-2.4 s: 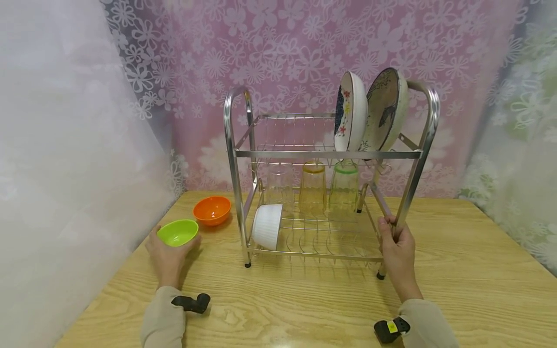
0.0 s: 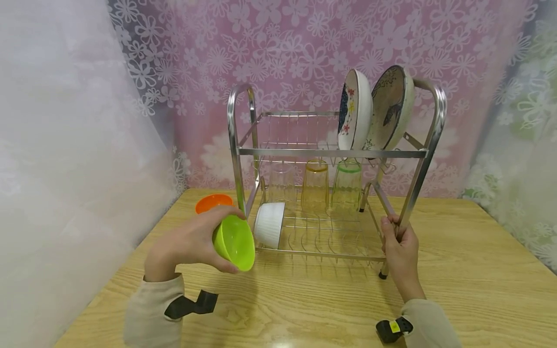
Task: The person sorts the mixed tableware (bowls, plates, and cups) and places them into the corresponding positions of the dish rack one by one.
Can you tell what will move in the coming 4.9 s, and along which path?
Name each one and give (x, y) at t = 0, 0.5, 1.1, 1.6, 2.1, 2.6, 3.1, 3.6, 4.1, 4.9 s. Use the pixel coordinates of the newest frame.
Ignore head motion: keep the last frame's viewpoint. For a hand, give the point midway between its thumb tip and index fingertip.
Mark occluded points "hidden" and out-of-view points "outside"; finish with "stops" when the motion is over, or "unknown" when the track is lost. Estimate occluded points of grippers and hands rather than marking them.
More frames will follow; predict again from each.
lime green plastic bowl: (234, 242) (273, 247) (306, 228) (297, 236) (294, 237) (284, 237) (286, 234) (290, 231) (291, 229) (290, 226)
left hand: (248, 244) (287, 248) (326, 223) (321, 226) (316, 228) (308, 230) (310, 224) (309, 224) (307, 224) (306, 218)

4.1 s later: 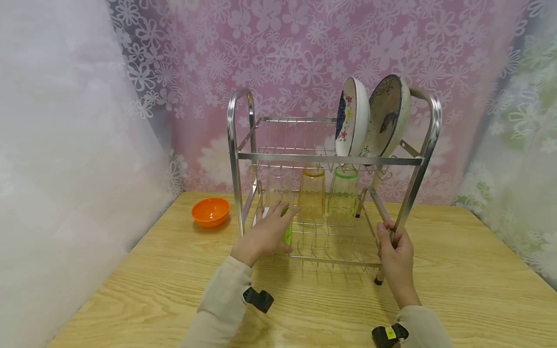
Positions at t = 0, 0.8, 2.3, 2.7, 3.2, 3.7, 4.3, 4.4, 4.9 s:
orange plastic bowl: (211, 213) (211, 213) (211, 213) (211, 213) (207, 214) (199, 212) (202, 210) (202, 209) (200, 215)
left hand: (303, 228) (303, 223) (212, 197) (218, 219) (224, 229) (216, 218) (210, 209) (209, 207) (200, 210)

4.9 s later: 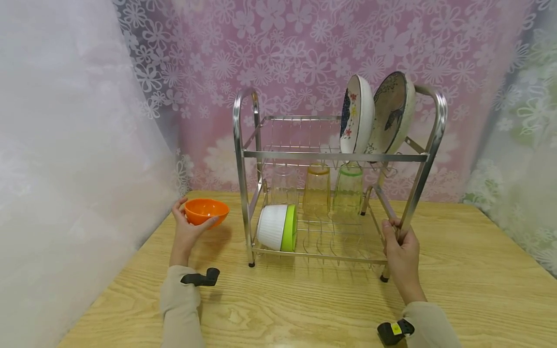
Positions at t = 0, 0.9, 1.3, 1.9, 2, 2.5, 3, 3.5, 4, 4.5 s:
orange plastic bowl: (206, 213) (191, 203) (199, 204) (215, 217) (219, 216) (249, 221) (269, 218) (303, 211) (320, 217) (314, 223)
left hand: (207, 208) (194, 199) (203, 201) (217, 219) (220, 220) (253, 221) (278, 218) (321, 217) (335, 225) (329, 230)

